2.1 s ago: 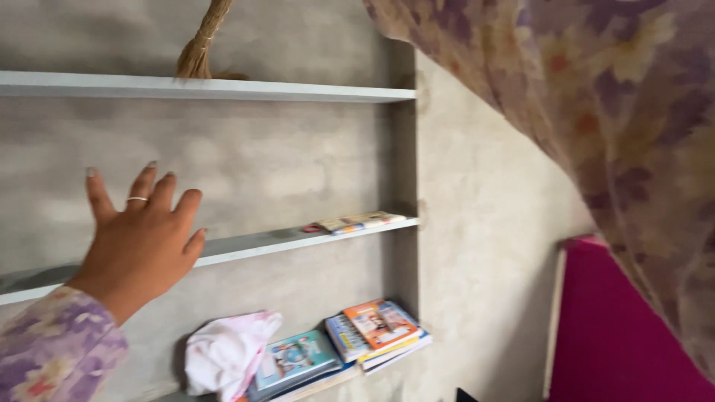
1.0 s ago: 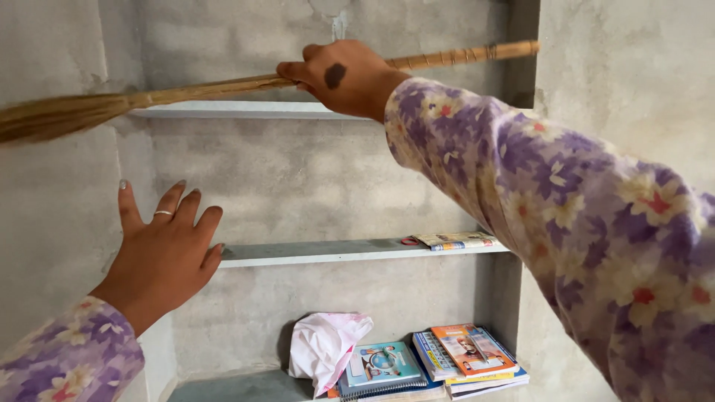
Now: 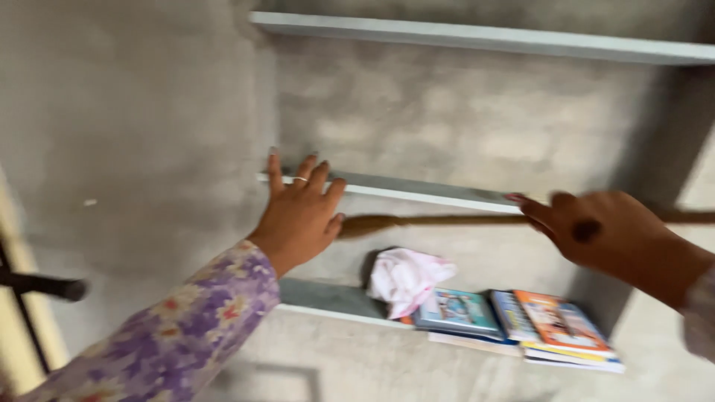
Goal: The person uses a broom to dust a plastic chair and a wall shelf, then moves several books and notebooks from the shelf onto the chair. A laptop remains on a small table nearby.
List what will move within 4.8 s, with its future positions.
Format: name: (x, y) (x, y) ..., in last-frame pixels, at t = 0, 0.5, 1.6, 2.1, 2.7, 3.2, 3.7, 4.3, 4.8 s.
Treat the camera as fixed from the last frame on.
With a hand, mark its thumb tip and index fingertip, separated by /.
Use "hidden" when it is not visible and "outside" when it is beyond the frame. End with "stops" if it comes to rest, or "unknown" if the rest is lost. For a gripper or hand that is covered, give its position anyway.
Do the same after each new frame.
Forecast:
straw broom: (525, 220) (446, 319) outside outside outside outside outside outside outside
left hand: (335, 217)/(334, 187) (212, 291)/(206, 261) (189, 355)/(186, 334) outside outside outside outside outside outside
right hand: (550, 232)/(521, 200) (444, 320)/(440, 321) outside outside outside outside outside outside outside

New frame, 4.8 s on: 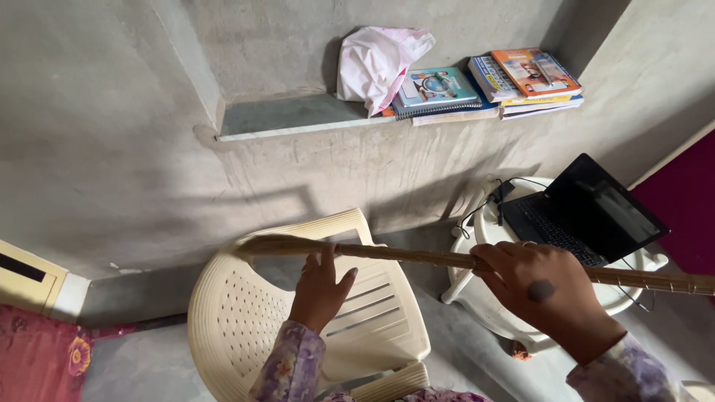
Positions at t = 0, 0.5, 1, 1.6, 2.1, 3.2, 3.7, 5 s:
straw broom: (475, 264) (485, 269) (474, 278) (573, 264) outside outside outside outside
left hand: (355, 271)/(334, 245) (354, 279)/(341, 264) (379, 299)/(359, 263) (499, 253)/(498, 216) outside outside outside (619, 182)/(606, 160)
right hand: (473, 271)/(474, 252) (503, 276)/(496, 257) (505, 289)/(502, 277) (629, 306)/(634, 297) outside outside outside (678, 239)/(678, 224)

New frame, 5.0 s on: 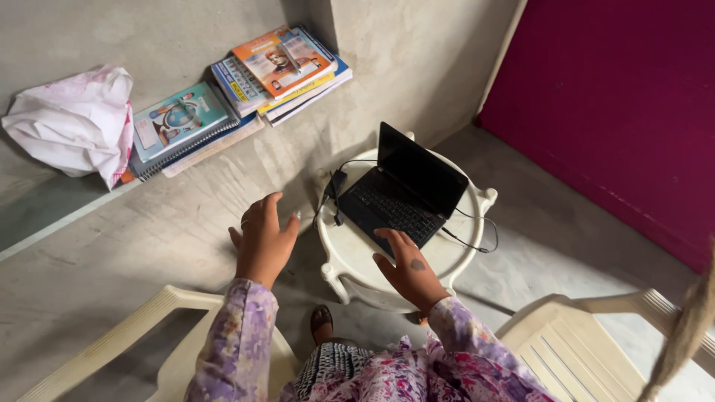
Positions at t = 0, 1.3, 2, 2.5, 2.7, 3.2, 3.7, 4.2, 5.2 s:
stack of books with orange notebook on top: (279, 65) (279, 65) (279, 65) (267, 64) (263, 65) (260, 67) (263, 66) (264, 68) (276, 77)
left hand: (297, 219)/(279, 196) (268, 95)/(264, 83) (249, 69)/(243, 44) (241, 76)/(237, 53) (231, 75)/(228, 52) (214, 51)/(206, 28) (218, 47)/(208, 21) (223, 47)/(214, 27) (235, 53)/(220, 50)
right hand: (375, 259)/(378, 234) (267, 108)/(282, 94) (274, 72)/(305, 75) (272, 65)/(282, 84) (266, 68)/(274, 82) (238, 72)/(245, 84) (246, 67)/(252, 80) (251, 65)/(253, 75) (271, 78)/(275, 90)

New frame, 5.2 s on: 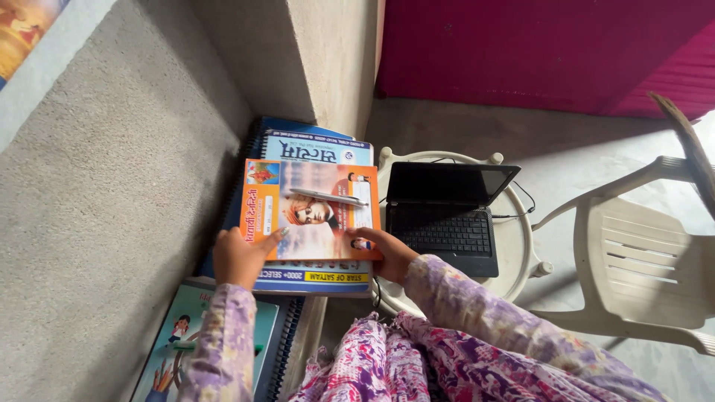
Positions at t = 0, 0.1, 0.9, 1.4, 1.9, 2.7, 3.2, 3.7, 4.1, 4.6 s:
stack of books with orange notebook on top: (311, 212) (313, 213) (305, 219) (296, 216) (298, 209) (294, 210) (289, 217) (284, 214) (296, 223) (270, 233)
left hand: (285, 236)/(251, 243) (287, 236)/(254, 245) (263, 225)/(258, 237) (254, 224)/(247, 238) (256, 218)/(248, 233) (252, 217)/(247, 230) (244, 226)/(242, 235) (238, 225)/(236, 231) (247, 236)/(248, 234) (178, 243)/(219, 235)
right hand: (354, 230)/(351, 235) (357, 232)/(352, 237) (344, 246)/(339, 243) (332, 245)/(330, 246) (334, 238)/(333, 237) (329, 238)/(333, 233) (326, 246)/(330, 237) (322, 243)/(322, 235) (330, 250)/(332, 239) (325, 266)/(319, 259)

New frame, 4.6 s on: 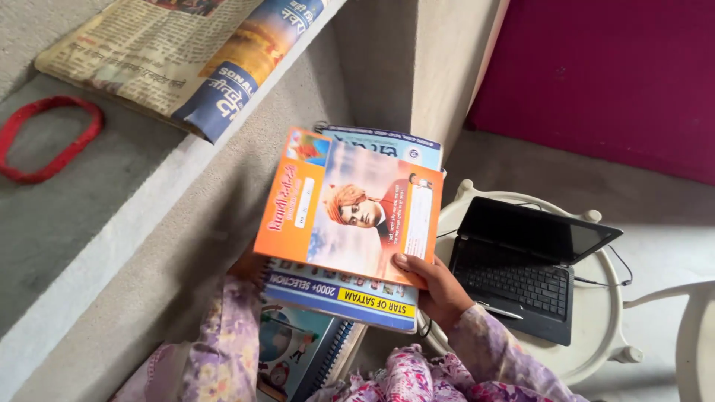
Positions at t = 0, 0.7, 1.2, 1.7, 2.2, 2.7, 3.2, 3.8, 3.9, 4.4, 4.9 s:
stack of books with orange notebook on top: (352, 214) (387, 278) outside outside outside outside outside outside stops
left hand: (269, 204)/(302, 207) (311, 283)/(326, 272) outside outside outside outside outside outside outside outside outside/(514, 398)
right hand: (400, 258)/(392, 251) (451, 305)/(444, 283) outside/(515, 380) outside outside outside outside outside outside (519, 326)/(510, 311) (516, 309)/(516, 303)

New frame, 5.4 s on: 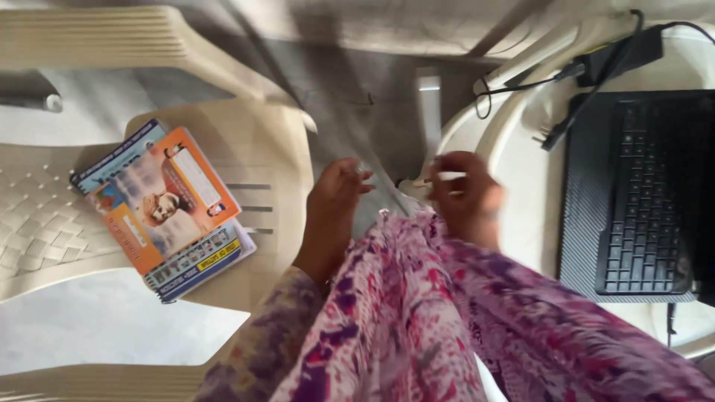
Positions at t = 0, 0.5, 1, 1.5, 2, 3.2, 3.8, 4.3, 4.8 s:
silver-white pen: (430, 121) (211, 203) (24, 238) (72, 216) (65, 246) (65, 246) hidden hidden hidden
left hand: (353, 169)/(363, 169) (215, 202)/(222, 192) (36, 244)/(30, 246) (89, 230)/(66, 223) (116, 224)/(81, 205) (138, 162)/(26, 65) unknown
right hand: (432, 171)/(442, 159) (230, 240)/(246, 222) (185, 250)/(193, 229) (179, 234)/(183, 213) (176, 213)/(174, 190) outside/(430, 254) unknown

